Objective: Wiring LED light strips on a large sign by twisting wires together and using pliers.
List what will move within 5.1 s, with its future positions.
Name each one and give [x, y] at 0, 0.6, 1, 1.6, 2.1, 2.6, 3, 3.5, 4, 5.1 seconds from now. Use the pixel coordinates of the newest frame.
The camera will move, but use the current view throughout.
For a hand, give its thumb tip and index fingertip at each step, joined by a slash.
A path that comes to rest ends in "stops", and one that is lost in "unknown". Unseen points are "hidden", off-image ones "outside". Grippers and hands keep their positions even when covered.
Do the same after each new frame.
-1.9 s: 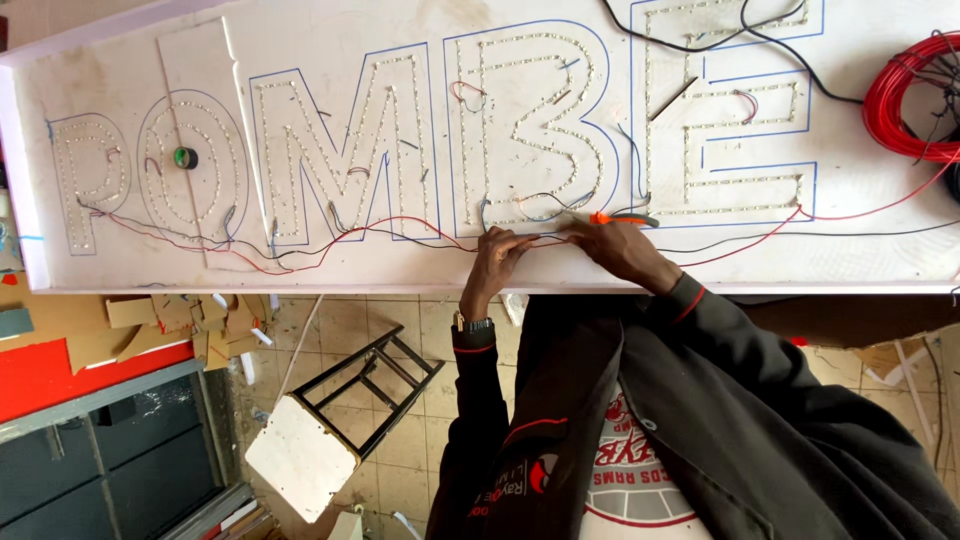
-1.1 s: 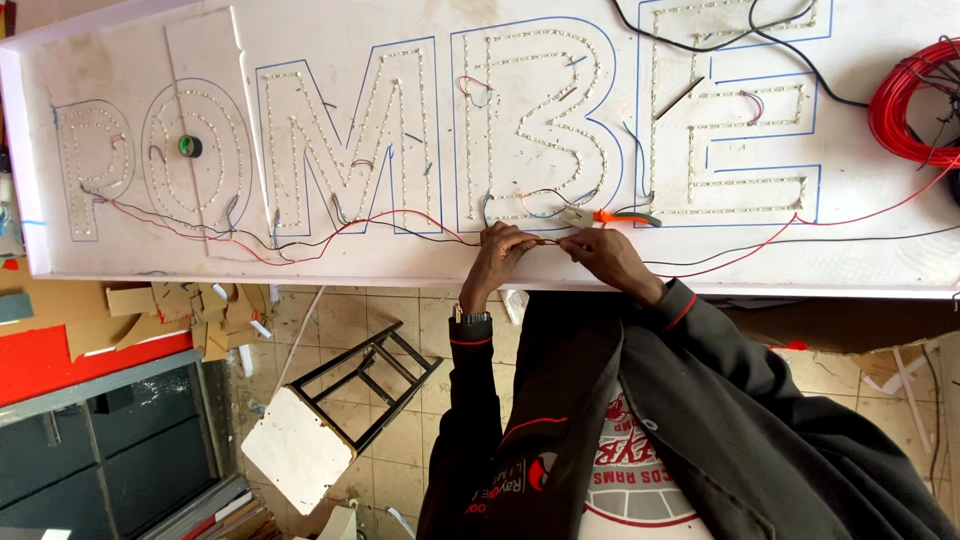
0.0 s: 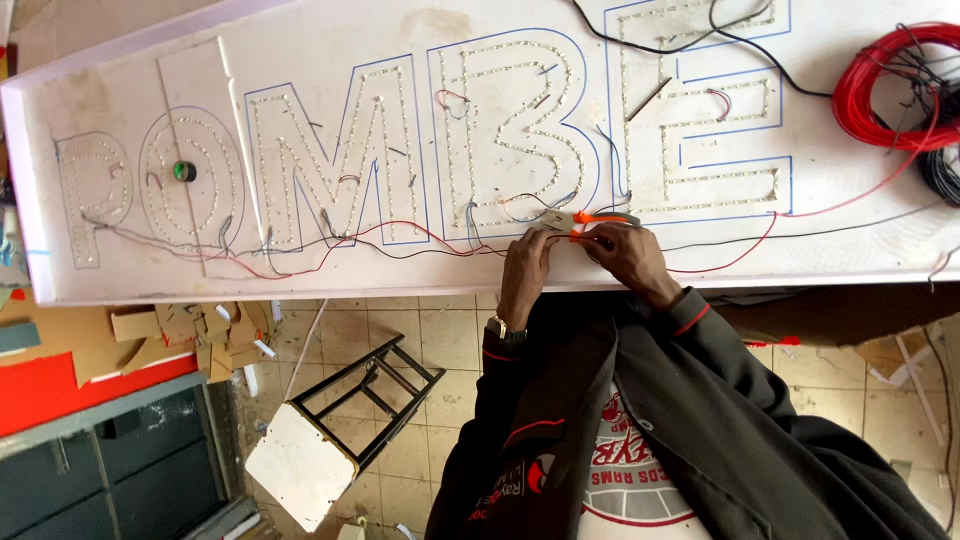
orange-handled pliers: [586, 219] [586, 219] [582, 210] [587, 205] [578, 255] [560, 245] [572, 274] [543, 259] [540, 265] [576, 260]
long red wire: [562, 237] [560, 242] [559, 241] [556, 233] [558, 223] [548, 230] [551, 225] [550, 225] [533, 239] [560, 228]
left hand: [550, 241]/[560, 236] [563, 247]/[565, 241] [561, 248]/[565, 246] [551, 236]/[555, 234] [551, 226]/[555, 228] [544, 235]/[549, 234] [544, 229]/[551, 227] [547, 225]/[546, 233] [547, 236]/[585, 244] [556, 236]/[557, 229]
right hand: [582, 243]/[584, 237] [568, 240]/[591, 245] [557, 235]/[590, 236] [593, 218]/[596, 204] [568, 272]/[570, 266] [555, 265]/[573, 265] [564, 280]/[568, 282] [547, 264]/[557, 286] [560, 277]/[574, 298] [568, 273]/[571, 280]

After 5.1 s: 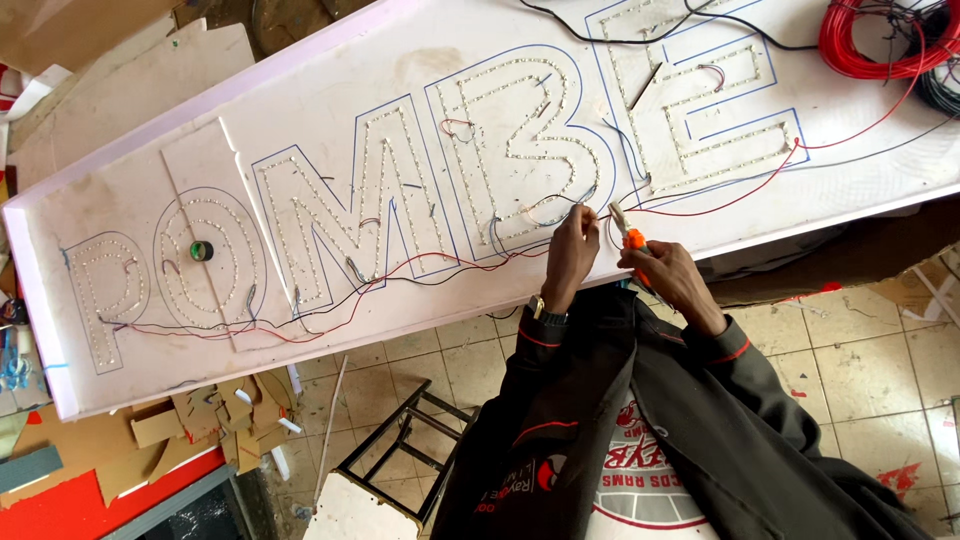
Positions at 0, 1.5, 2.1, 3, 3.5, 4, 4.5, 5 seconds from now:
orange-handled pliers: [631, 239] [612, 219] [614, 212] [628, 214] [648, 243] [635, 249] [606, 225] [613, 219]
left hand: [596, 225]/[595, 219] [593, 229]/[607, 226] [539, 217]/[569, 228] [577, 228]/[574, 221] [608, 239]/[601, 215] [580, 222]/[581, 220] [565, 219]/[576, 206] [548, 220]/[562, 234]
right hand: [622, 256]/[623, 265] [611, 236]/[632, 248] [611, 226]/[627, 212] [633, 229]/[642, 215] [651, 258]/[661, 263] [638, 268]/[641, 277] [603, 238]/[621, 243] [619, 225]/[627, 215]

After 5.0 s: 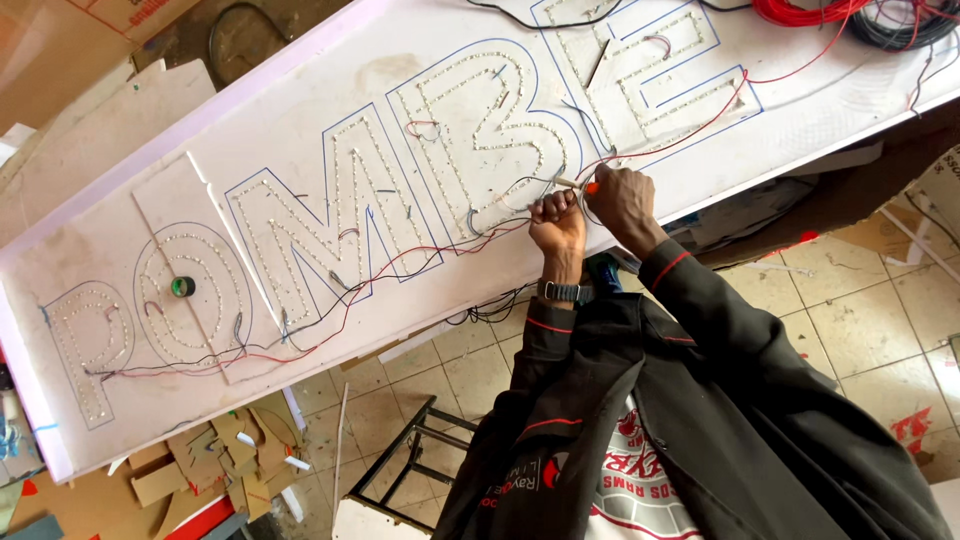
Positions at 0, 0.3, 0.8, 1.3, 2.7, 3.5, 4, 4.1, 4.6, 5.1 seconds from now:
orange-handled pliers: [586, 189] [585, 182] [690, 158] [747, 109] stops
left hand: [525, 204]/[540, 215] [528, 206]/[543, 221] [549, 216]/[540, 199] [555, 206]/[572, 216] [565, 187]/[565, 180] [564, 195]/[569, 173] [570, 195]/[578, 188] [571, 199]/[578, 190] stops
right hand: [594, 198]/[601, 188] [595, 192]/[604, 188] [663, 174]/[691, 158] [731, 106]/[756, 94] [570, 201]/[563, 192] [572, 206]/[575, 200] [586, 193]/[584, 189] [593, 190]/[587, 188] [570, 185]/[572, 183] [567, 185]/[569, 184]

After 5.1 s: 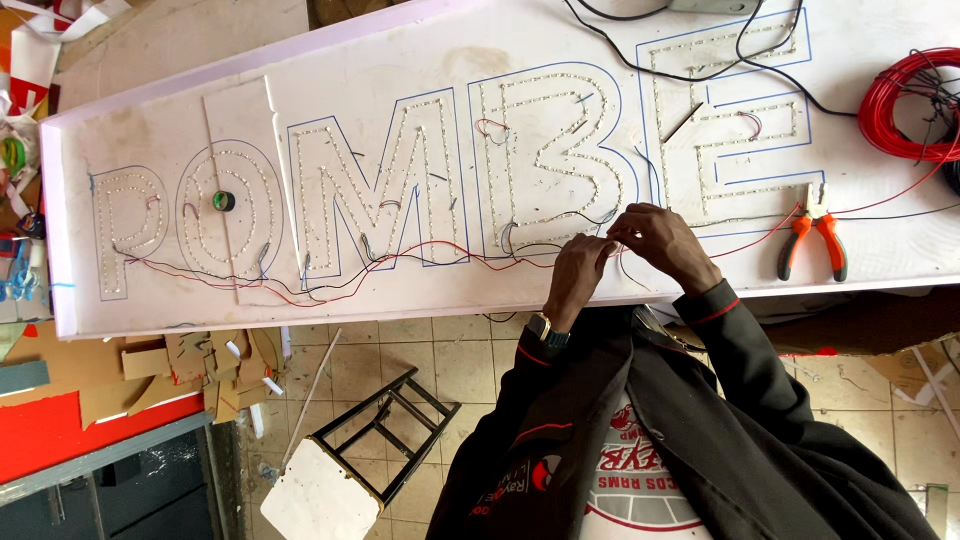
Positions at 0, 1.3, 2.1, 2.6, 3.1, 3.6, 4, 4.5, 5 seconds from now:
right hand: [611, 237]/[614, 236] [612, 227]/[613, 230] [615, 247]/[622, 247] [614, 221]/[625, 224] [621, 242]/[626, 245] [619, 234]/[617, 218] [612, 247]/[613, 252] [615, 226]/[617, 228] [606, 256]/[612, 243]

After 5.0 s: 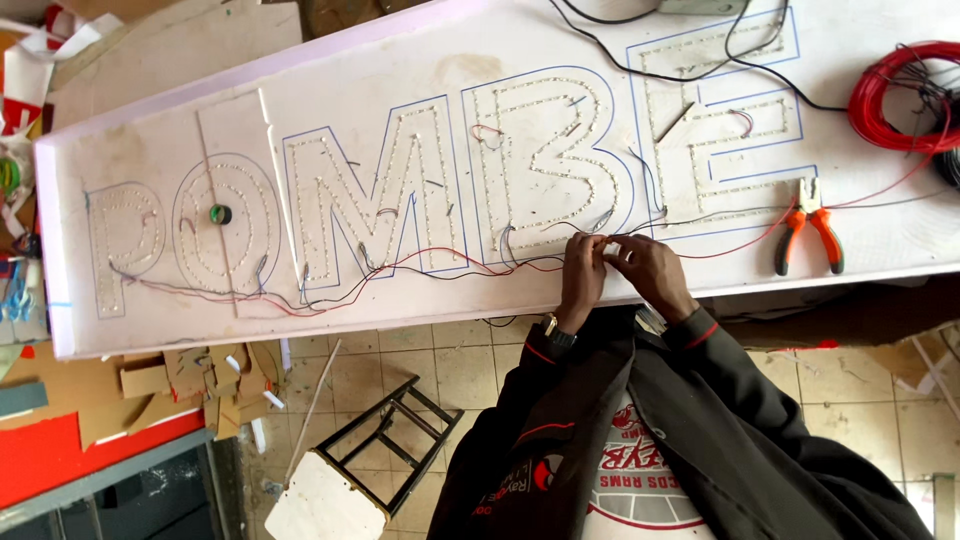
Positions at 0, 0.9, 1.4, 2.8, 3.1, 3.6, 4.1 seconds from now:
right hand: [604, 257]/[609, 243] [608, 242]/[611, 242] [618, 218]/[620, 219] [630, 220]/[628, 223] [619, 256]/[609, 245] [622, 237]/[615, 235] [606, 245]/[611, 255]

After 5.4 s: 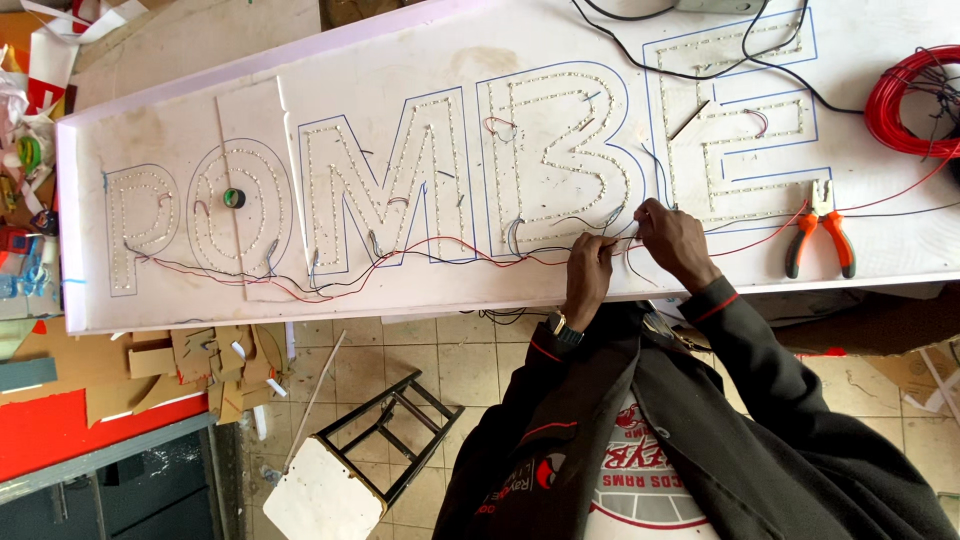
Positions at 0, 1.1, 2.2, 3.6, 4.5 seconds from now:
left hand: [612, 247]/[615, 243] [613, 247]/[617, 244] [630, 244]/[633, 246] [635, 257]/[637, 245] [624, 259]/[617, 262]
right hand: [641, 216]/[639, 219] [623, 238]/[625, 239] [633, 262]/[633, 256] [640, 246]/[647, 240] [639, 260]/[640, 258]

